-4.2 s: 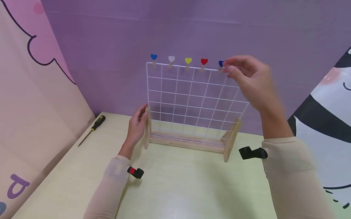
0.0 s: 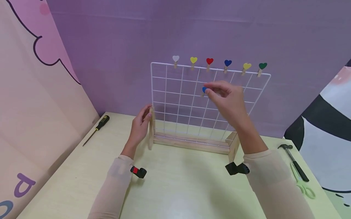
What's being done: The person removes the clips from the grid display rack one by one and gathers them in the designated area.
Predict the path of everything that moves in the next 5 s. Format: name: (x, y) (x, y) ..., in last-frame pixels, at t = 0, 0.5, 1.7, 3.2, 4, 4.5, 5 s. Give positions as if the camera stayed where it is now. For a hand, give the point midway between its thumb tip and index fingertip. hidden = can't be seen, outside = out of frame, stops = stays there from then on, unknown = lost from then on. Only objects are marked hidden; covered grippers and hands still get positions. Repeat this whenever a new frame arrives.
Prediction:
light blue heart clip: (204, 91) (216, 119) (242, 152) (241, 161) stops
right hand: (211, 89) (222, 116) (246, 149) (246, 155) (249, 130) (243, 108) (231, 82)

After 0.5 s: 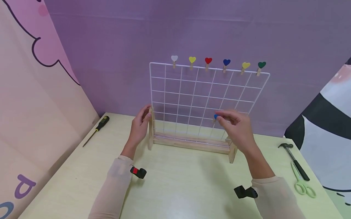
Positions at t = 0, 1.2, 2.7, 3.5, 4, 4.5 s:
light blue heart clip: (216, 119) (242, 152) (241, 161) stops
right hand: (222, 116) (246, 148) (246, 155) (249, 130) (242, 107) (230, 81)

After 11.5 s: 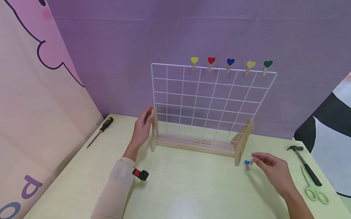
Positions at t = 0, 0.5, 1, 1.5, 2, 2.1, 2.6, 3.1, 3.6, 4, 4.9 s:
white heart clip: (252, 160) (252, 169) (250, 175) stops
right hand: (256, 154) (254, 163) (253, 169) (252, 171) (251, 171) (252, 171) (254, 168) (257, 155) (246, 136) (238, 122) (237, 87)

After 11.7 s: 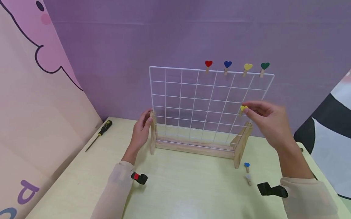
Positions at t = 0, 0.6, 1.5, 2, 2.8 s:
yellow heart clip: (242, 109) (250, 124) (256, 148) (258, 156) (256, 165)
right hand: (247, 108) (254, 123) (259, 144) (260, 151) (258, 162)

